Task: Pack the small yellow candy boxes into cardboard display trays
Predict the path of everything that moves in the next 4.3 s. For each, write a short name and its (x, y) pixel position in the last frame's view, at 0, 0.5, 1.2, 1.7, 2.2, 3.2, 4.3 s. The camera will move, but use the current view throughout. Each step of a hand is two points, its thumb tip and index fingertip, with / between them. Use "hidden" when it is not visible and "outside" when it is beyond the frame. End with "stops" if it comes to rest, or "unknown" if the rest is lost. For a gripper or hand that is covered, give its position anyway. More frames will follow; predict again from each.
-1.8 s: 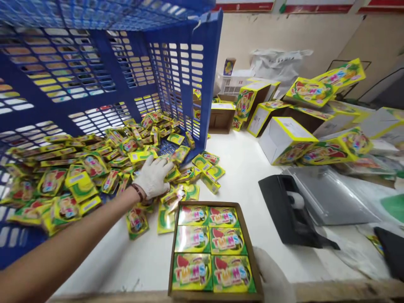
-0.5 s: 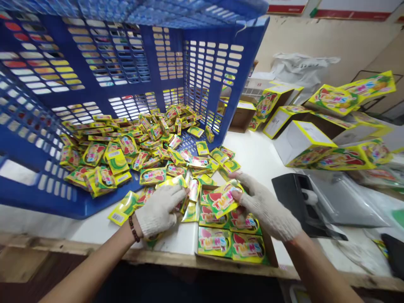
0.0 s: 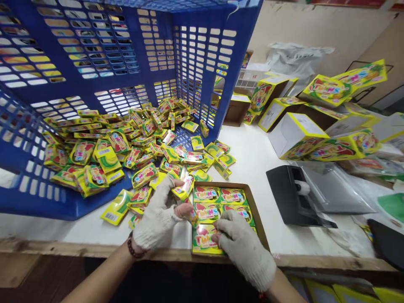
small yellow candy box: (186, 212) (213, 206) (208, 212) (208, 213) (208, 213) (208, 213) hidden
small yellow candy box: hidden hidden (168, 178) (211, 183) (206, 194) stops
small yellow candy box: hidden (140, 197) (140, 197) (140, 197) (170, 201) (231, 211) (239, 239)
small yellow candy box: hidden hidden hidden (164, 183) (164, 183) (164, 183) (216, 208)
left hand: (188, 200)/(181, 184) (190, 192)/(189, 183) (162, 183)/(164, 176) (209, 214)/(210, 208) (145, 179)/(143, 170) (175, 198)/(163, 179) (214, 223)/(201, 195)
right hand: (217, 233)/(216, 237) (226, 199)/(219, 196) (220, 199)/(214, 193) (219, 181)/(213, 172) (208, 191)/(208, 194) (233, 205)/(224, 199) (250, 243)/(240, 238)

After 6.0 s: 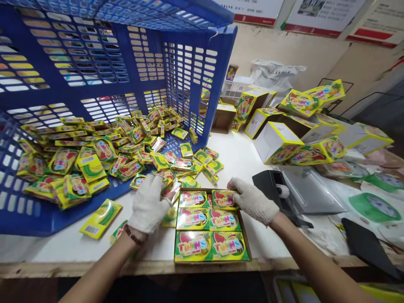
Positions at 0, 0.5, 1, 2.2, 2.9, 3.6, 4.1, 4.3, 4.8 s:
small yellow candy box: hidden (161, 186) (207, 220) (193, 248) stops
small yellow candy box: (120, 233) (120, 233) (120, 233) (175, 224) (188, 218) stops
small yellow candy box: (101, 219) (101, 219) (101, 219) (101, 219) (127, 206) (195, 196) (188, 200) (189, 200) (191, 198)
small yellow candy box: (172, 194) (172, 194) (172, 194) (172, 194) (172, 194) (171, 194) (171, 193) (170, 193) (180, 191)
left hand: (172, 190)/(166, 176) (159, 188)/(158, 185) (205, 231)/(209, 228) (174, 223)/(178, 213) (123, 209)/(130, 202) (187, 191)/(190, 184) (179, 197)/(181, 184) (173, 190)/(169, 188) (181, 195)/(178, 191)
right hand: (232, 192)/(227, 189) (229, 209)/(221, 204) (209, 213)/(210, 192) (191, 224)/(187, 206) (198, 209)/(200, 212) (197, 189)/(192, 188) (187, 207)/(184, 190) (182, 220)/(178, 196) (192, 201)/(180, 183)

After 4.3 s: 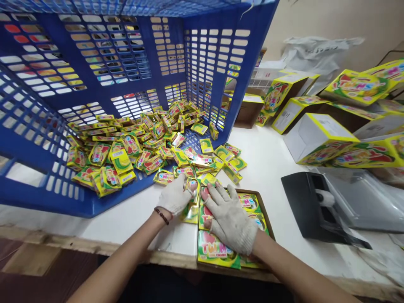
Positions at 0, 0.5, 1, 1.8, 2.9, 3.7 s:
small yellow candy box: (192, 190) (207, 192) (255, 252) (262, 256) (262, 256) hidden
small yellow candy box: (191, 214) (191, 212) (191, 210) (240, 218) (251, 222) hidden
small yellow candy box: (184, 172) (184, 172) (184, 172) (184, 172) (245, 186) (231, 200)
left hand: (194, 187)/(190, 184) (207, 195)/(203, 190) (191, 219)/(198, 199) (213, 197)/(217, 191) (216, 187)/(213, 175) (228, 200)/(227, 189)
right hand: (204, 219)/(200, 194) (219, 202)/(206, 183) (256, 231)/(250, 236) (244, 204)/(230, 196) (245, 181)/(237, 175) (233, 194)/(231, 189)

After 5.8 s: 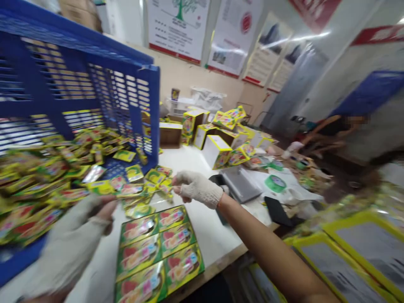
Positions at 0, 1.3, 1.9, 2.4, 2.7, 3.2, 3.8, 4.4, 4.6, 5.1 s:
cardboard display tray: (158, 252) (158, 252) (158, 252) (158, 252) (158, 252) (158, 252) (162, 252) (168, 225) (168, 226) (167, 229)
clear plastic cover: (144, 202) (157, 257) (157, 255) (158, 253) (158, 258) (159, 256) (160, 252) (167, 225) stops
left hand: (114, 206)/(115, 202) (194, 244)/(193, 222) (196, 248)/(192, 224) (196, 248)/(192, 224) (197, 253)/(193, 225) (195, 243)/(192, 224) (179, 297)/(197, 261) (172, 261)/(191, 243) (172, 259)/(189, 246) (154, 267)/(171, 258)
right hand: (172, 188)/(169, 185) (202, 263)/(195, 253) (238, 202)/(237, 208) (247, 223)/(249, 233) (243, 230)/(248, 239) (195, 238)/(202, 238) (193, 246)/(195, 244) (238, 205)/(237, 209) (242, 209)/(243, 214) (239, 222)/(243, 231)

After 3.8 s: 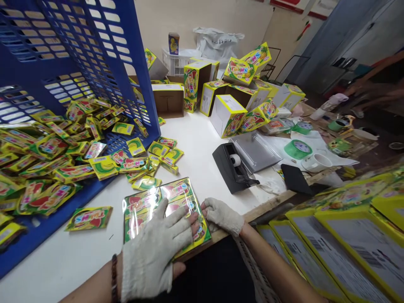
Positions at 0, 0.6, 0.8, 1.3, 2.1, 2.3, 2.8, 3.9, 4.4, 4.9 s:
cardboard display tray: (165, 223) (172, 197) (171, 198) (171, 200) (168, 203) (170, 202) (172, 200) (189, 203) stops
clear plastic cover: (165, 221) (171, 196) (170, 197) (170, 199) (168, 201) (170, 200) (172, 198) (189, 202) stops
left hand: (186, 258)/(203, 230) (178, 227)/(197, 213) (178, 227)/(195, 215) (161, 233)/(177, 227) (162, 241)/(175, 232) (172, 240)/(180, 231) (177, 226)/(179, 223) (172, 250)/(179, 248) (165, 250)/(174, 249) (166, 250)/(176, 251)
right hand: (199, 214)/(202, 211) (250, 175)/(249, 179) (255, 179)/(255, 184) (250, 192)/(253, 200) (179, 234)/(183, 248) (179, 232)/(184, 249) (195, 223)/(193, 231) (256, 173)/(251, 178) (260, 192)/(259, 197) (242, 196)/(246, 203)

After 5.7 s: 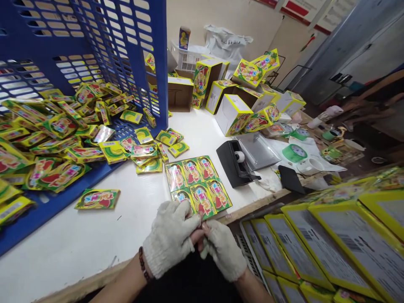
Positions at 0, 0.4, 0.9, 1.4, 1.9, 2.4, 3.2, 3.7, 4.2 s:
cardboard display tray: (197, 189) (197, 189) (194, 188) (201, 182) stops
clear plastic cover: (197, 188) (197, 188) (194, 186) (201, 180) stops
left hand: (202, 227)/(196, 221) (200, 221)/(199, 218) (162, 200)/(164, 199) (176, 202)/(173, 185) (177, 199)/(176, 186) (178, 210)/(187, 208) (175, 208)/(185, 208) stops
right hand: (204, 221)/(200, 236) (217, 207)/(215, 217) (201, 223)/(206, 199) (215, 204)/(216, 192) (194, 184)/(187, 170) (208, 211)/(196, 197) (254, 171)/(252, 175) (253, 189)/(256, 195) (199, 215)/(200, 224)

